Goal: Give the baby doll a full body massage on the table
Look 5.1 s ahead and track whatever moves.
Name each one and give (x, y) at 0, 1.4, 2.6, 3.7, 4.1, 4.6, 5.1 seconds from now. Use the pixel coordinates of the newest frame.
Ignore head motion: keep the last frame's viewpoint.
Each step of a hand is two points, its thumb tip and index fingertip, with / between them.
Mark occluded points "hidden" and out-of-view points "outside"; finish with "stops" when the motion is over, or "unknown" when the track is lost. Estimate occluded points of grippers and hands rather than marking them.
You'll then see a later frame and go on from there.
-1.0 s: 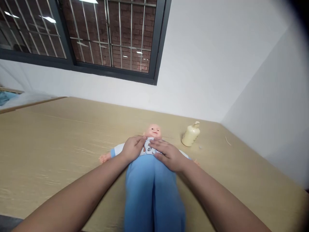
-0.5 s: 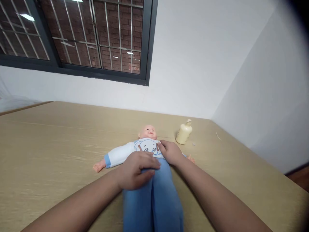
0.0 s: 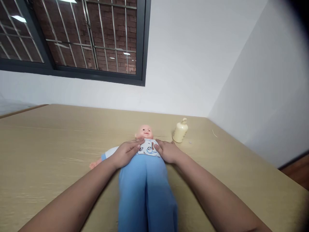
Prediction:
left hand: (141, 146)/(146, 142) (140, 148)/(141, 137) (135, 142)/(136, 140) (154, 168)/(162, 153) (139, 144)/(140, 139) (136, 143)/(135, 140) (137, 143)/(138, 140)
right hand: (154, 145)/(154, 143) (156, 143)/(153, 142) (144, 184)/(134, 174) (154, 144)/(153, 140) (154, 144)/(152, 140) (140, 191)/(132, 180) (152, 150)/(150, 139)

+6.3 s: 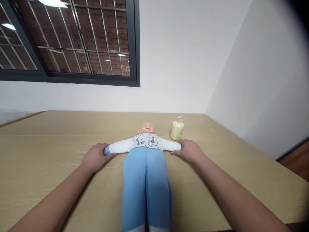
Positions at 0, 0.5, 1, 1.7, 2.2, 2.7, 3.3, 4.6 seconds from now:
left hand: (115, 152)/(112, 149) (107, 147)/(106, 145) (104, 145)/(103, 151) (106, 147)/(105, 150) (107, 149)/(108, 147) (108, 147)/(105, 150) (107, 150)/(108, 147) (107, 151)/(107, 149)
right hand: (172, 152)/(178, 146) (178, 142)/(181, 143) (178, 138)/(179, 140) (175, 143)/(179, 143) (178, 141)/(176, 139) (175, 144)/(178, 143) (177, 143)/(175, 140) (176, 146)/(176, 142)

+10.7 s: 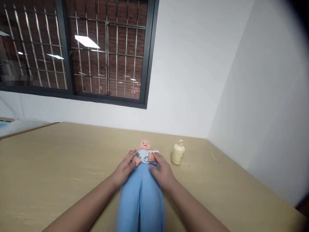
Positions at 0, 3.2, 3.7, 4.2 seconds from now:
baby doll in blue and white outfit: (142, 173) (143, 179) (142, 175) (143, 176)
left hand: (136, 160)/(138, 152) (139, 175)/(139, 154) (118, 154)/(118, 153) (138, 171)/(137, 155)
right hand: (152, 168)/(153, 153) (150, 174)/(152, 157) (171, 155)/(168, 155) (150, 175)/(152, 159)

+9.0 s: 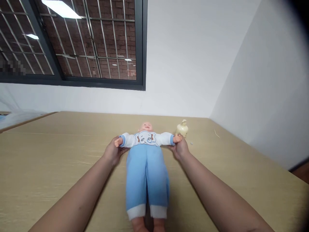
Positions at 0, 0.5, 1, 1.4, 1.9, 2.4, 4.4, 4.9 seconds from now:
baby doll in blue and white outfit: hidden (147, 156) (146, 155) (145, 154) (146, 153) (148, 152) (147, 152) (146, 148)

